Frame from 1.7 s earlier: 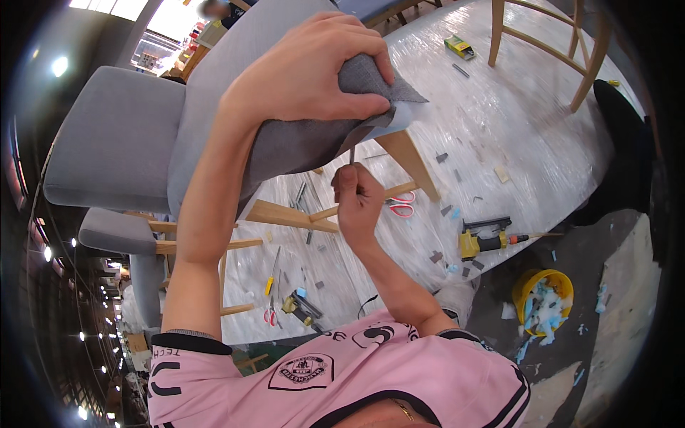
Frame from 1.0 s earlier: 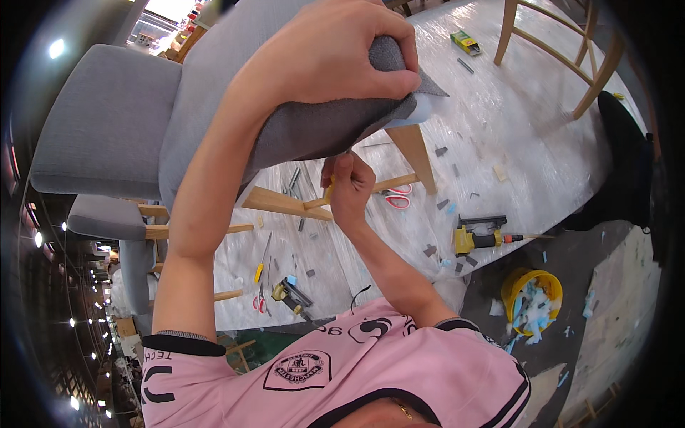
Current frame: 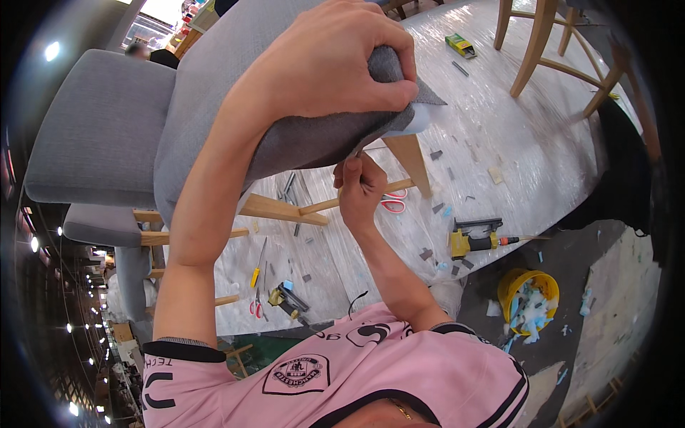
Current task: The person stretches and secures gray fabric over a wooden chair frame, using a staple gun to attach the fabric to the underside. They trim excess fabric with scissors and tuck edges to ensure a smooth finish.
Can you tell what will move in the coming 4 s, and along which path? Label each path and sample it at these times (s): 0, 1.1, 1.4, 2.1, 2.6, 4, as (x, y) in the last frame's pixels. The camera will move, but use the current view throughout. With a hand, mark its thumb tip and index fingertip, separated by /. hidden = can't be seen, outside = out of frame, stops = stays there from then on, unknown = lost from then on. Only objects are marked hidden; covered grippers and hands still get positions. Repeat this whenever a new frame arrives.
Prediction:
yellow-handled screwdriver: (348, 178) (346, 178) (356, 181) (379, 219) (507, 186) (527, 133)
gray seat fabric: (273, 112) (274, 114) (278, 118) (282, 123) (288, 93) (307, 124)
left hand: (403, 88)/(398, 77) (405, 90)/(402, 75) (416, 91)/(402, 77) (412, 91)/(402, 77) (477, 172)/(474, 175) (398, 148)/(379, 152)
right hand: (350, 158)/(342, 179) (353, 156)/(336, 180) (357, 163)/(341, 186) (378, 226)/(380, 238) (497, 176)/(501, 166) (417, 118)/(433, 154)

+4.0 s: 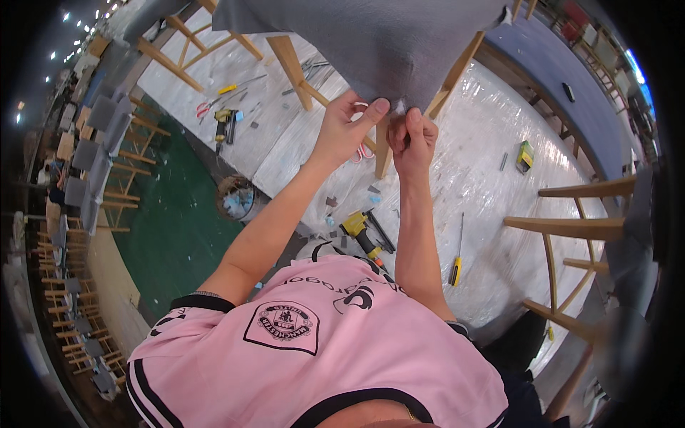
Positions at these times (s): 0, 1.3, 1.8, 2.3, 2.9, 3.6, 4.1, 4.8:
gray seat fabric: (364, 37) (374, 35) (366, 25) (378, 25) (360, 32) (366, 26) (364, 31) (361, 37)
left hand: (385, 104)/(378, 100) (409, 104)/(411, 84) (390, 101)/(391, 81) (385, 95)/(383, 77) (385, 90)/(378, 76) (392, 82)/(403, 71) (386, 83)/(389, 75) (376, 100)/(377, 122)
right hand: (418, 110)/(401, 139) (295, 11)/outside outside (309, 43)/(311, 13) (286, 7)/outside (428, 89)/(413, 116) (422, 96)/(398, 119) (417, 112)/(396, 143)

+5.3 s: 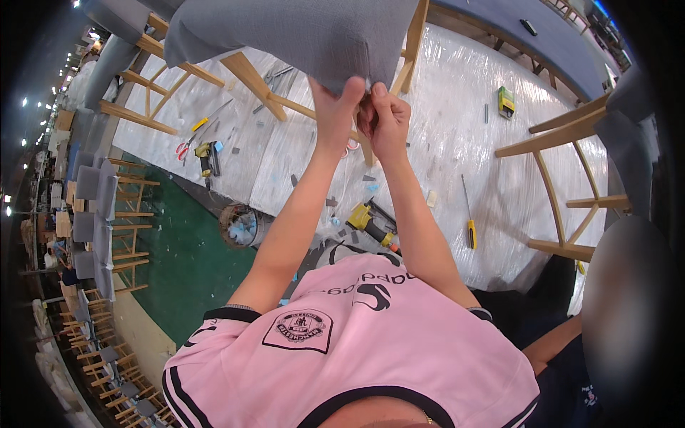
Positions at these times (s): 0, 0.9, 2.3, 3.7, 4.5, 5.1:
yellow staple gun with orange hose connector: (372, 224) (372, 224) (372, 224) (374, 218) (458, 91) (447, 82)
left hand: (351, 72)/(352, 76) (351, 75)/(346, 72) (367, 73)/(367, 65) (343, 73)/(329, 50) (355, 71)/(351, 61) (358, 74)/(351, 62)
right hand: (380, 87)/(370, 120) (399, 135)/(394, 144) (390, 79)/(400, 67) (366, 236)/(368, 217) (433, 98)/(427, 89) (424, 95)/(420, 92)

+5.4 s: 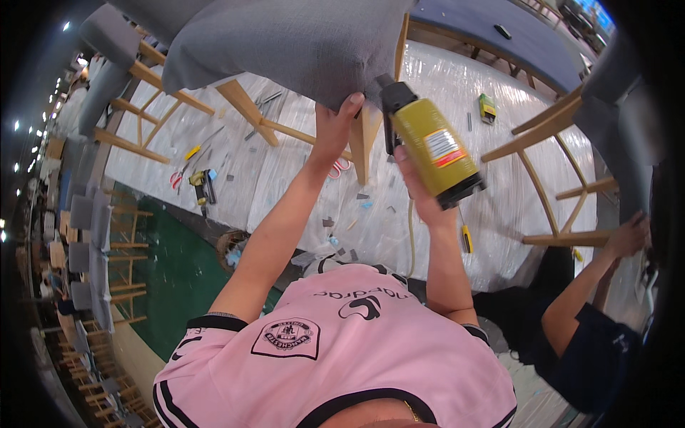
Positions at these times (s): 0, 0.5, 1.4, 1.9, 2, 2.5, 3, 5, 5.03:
yellow staple gun with orange hose connector: (426, 144) (359, 146) (390, 211) (390, 239) stops
red and white scissors: (339, 165) (339, 165) (339, 165) (339, 165) (339, 165) (339, 165) (339, 165) (324, 201) (329, 207)
left hand: (357, 95)/(350, 79) (373, 102)/(375, 89) (349, 134)/(347, 114) (346, 137)/(338, 116) (351, 125)/(341, 101) (334, 94)/(326, 91) (336, 117)/(334, 113) (297, 157)/(312, 153) (309, 146)/(328, 142)
right hand: (386, 157)/(402, 134) (345, 147)/(365, 126) (375, 220)/(392, 208) (390, 185)/(399, 171) (392, 142)/(404, 119) (386, 68)/(381, 59) (419, 157)/(419, 152) (323, 206)/(333, 191) (325, 216)/(334, 200)

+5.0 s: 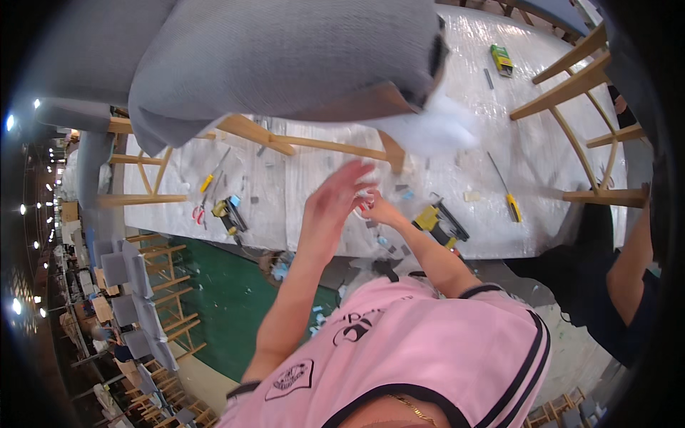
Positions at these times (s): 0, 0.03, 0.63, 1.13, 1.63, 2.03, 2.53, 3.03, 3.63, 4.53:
red and white scissors: (365, 203) (371, 210) (469, 178) (437, 198) (436, 172) (445, 182) (491, 202) (484, 188) (497, 301) (448, 200)
small blue foam scrap: hidden hidden (409, 127) (395, 117) (407, 114) (429, 123) (429, 148) (452, 200) hidden hidden
piece of white and blue padding: (433, 126) (433, 126) (440, 116) (421, 110) (433, 107) (426, 112) (426, 112) (426, 112) (413, 115) (325, 246)
left hand: (337, 191)/(349, 175) (350, 180)/(368, 160) (371, 128)/(400, 125) (388, 124)/(391, 128) (409, 123)/(405, 124) (412, 138)/(428, 138) (425, 147)/(431, 153) (457, 201)/(452, 201) (398, 98)/(341, 73) (321, 222)/(290, 202)
right hand: (362, 204)/(368, 185) (367, 215)/(372, 195) (450, 190)/(453, 161) (411, 208)/(433, 160) (411, 176)/(434, 147) (425, 182)/(434, 164) (474, 200)/(476, 192) (463, 197)/(466, 179) (491, 300)/(494, 299) (439, 214)/(429, 186)

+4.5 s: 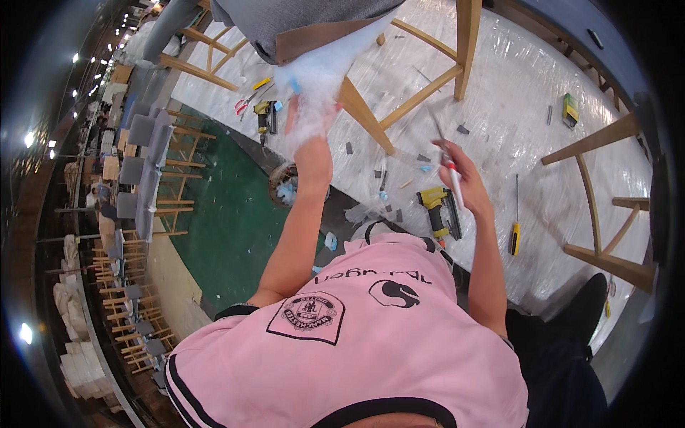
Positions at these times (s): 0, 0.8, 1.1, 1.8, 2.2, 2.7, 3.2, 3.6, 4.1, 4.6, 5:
red and white scissors: (448, 160) (428, 166) (387, 109) (367, 95) (376, 95) (407, 71) (408, 44) (385, 32) (372, 29) (359, 36) (410, 108)
piece of white and blue padding: (310, 91) (324, 70) (303, 70) (304, 70) (307, 74) (302, 77) (322, 76) (316, 72) (310, 72) (313, 74) (363, 109)
left hand: (325, 104)/(311, 82) (327, 66)/(324, 71) (327, 73)/(325, 82) (331, 72)/(325, 80) (317, 73)/(328, 77) (261, 62)/(281, 52) (325, 72)/(331, 67) (335, 70)/(338, 70) (338, 69)/(340, 67) (341, 72)/(340, 66) (362, 114)/(363, 111)
right hand: (436, 173)/(438, 146) (412, 165)/(417, 142) (372, 125)/(372, 89) (349, 111)/(353, 80) (361, 111)/(363, 88) (396, 85)/(411, 95) (408, 67)/(394, 38) (394, 62)/(375, 30) (396, 66)/(374, 31) (369, 69)/(351, 34) (408, 133)/(400, 103)

